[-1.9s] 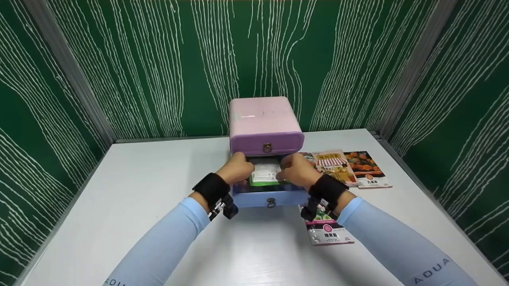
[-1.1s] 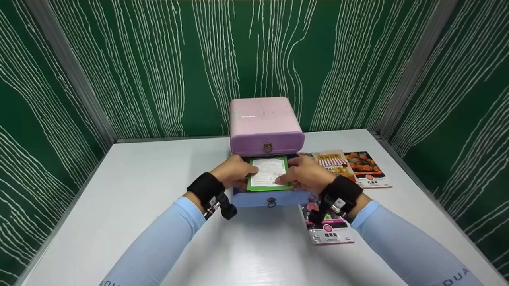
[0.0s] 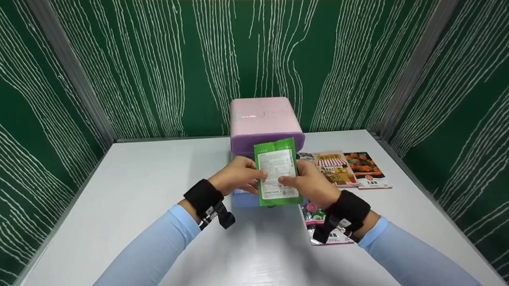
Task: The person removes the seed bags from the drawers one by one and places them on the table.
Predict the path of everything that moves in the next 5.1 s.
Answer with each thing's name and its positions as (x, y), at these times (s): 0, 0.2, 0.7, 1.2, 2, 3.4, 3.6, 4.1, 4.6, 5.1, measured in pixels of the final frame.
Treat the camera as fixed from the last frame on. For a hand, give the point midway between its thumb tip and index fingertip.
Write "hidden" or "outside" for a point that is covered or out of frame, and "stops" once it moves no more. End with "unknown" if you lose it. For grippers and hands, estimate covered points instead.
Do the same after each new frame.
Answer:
green and white seed bag with pink flowers: (277, 172) (278, 165) (277, 156) (275, 164) (271, 170) (306, 170) (321, 167) (346, 172) (353, 193) (356, 205)
left hand: (277, 176) (276, 166) (272, 150) (280, 159) (273, 165) (266, 146) (256, 141) (242, 139) (246, 138) (246, 138)
right hand: (288, 171) (290, 165) (295, 159) (293, 165) (288, 161) (311, 168) (324, 166) (350, 167) (363, 183) (373, 196)

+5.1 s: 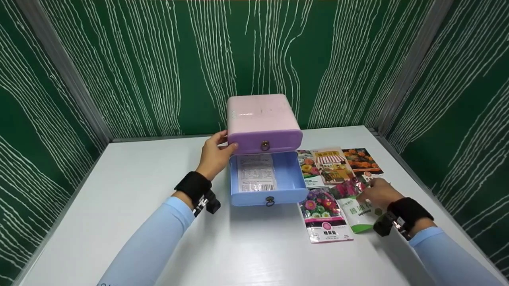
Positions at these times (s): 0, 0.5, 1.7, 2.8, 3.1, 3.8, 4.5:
left hand: (243, 136) (243, 137) (237, 138) (255, 163) (260, 164) (260, 164) (266, 163)
right hand: (371, 193) (374, 203) (352, 164) (291, 162) (285, 170) (279, 171) (286, 167)

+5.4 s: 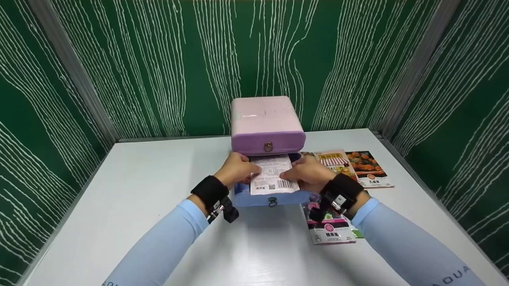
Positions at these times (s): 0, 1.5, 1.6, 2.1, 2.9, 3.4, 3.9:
peach seed bag with striped awning picture: (272, 175) (282, 146) (281, 149) (276, 165) (274, 179) (275, 181) (283, 170)
left hand: (266, 168) (269, 144) (267, 144) (279, 157) (271, 163) (275, 162) (277, 157)
right hand: (289, 175) (302, 154) (301, 157) (294, 169) (294, 160) (288, 180) (297, 168)

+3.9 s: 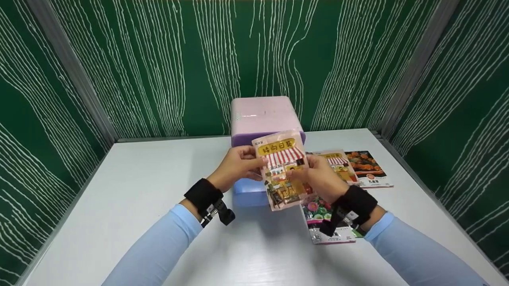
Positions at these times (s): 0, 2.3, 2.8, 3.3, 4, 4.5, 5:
peach seed bag with striped awning picture: (283, 170) hidden (392, 206) (392, 209) stops
left hand: (277, 157) (253, 132) stops

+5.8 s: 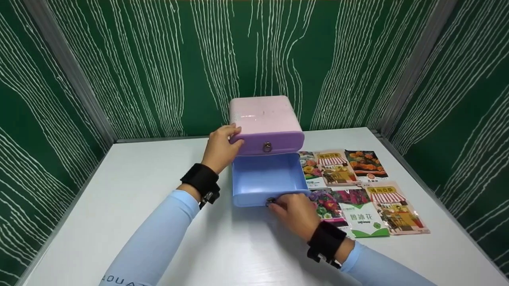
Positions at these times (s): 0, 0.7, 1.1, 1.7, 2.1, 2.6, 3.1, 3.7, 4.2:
blue drawer: (270, 193) (267, 180) (267, 169) (265, 162) stops
purple drawer with ring pull: hidden hidden (256, 181) (256, 181) (256, 181) (259, 180) (258, 180) (261, 186) (264, 197)
left hand: (252, 133) (252, 133) (252, 132) (252, 133) (252, 133) (249, 141) (253, 149) stops
right hand: (283, 209) (279, 191) (278, 178) (279, 169) (278, 169) (277, 181) (276, 184) (279, 193) (281, 209)

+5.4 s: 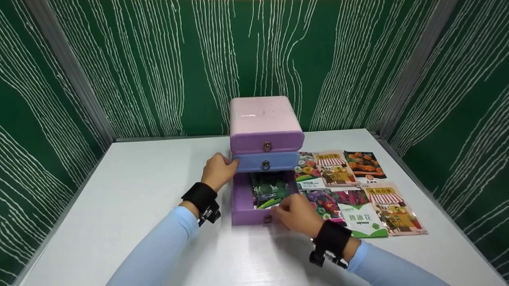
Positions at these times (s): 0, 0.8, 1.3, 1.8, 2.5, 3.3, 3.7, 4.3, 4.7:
dark green gourd seed bag: (270, 191) (270, 191) (270, 191) (265, 193) (267, 192) (266, 192) (266, 196) (261, 198) (246, 193)
left hand: (245, 162) (255, 171) (259, 173) (260, 174) (257, 174) (261, 178) (262, 182) (260, 193) (247, 187)
right hand: (288, 213) (294, 178) (285, 185) (288, 185) (294, 181) (291, 189) (289, 191) (286, 192) (275, 194)

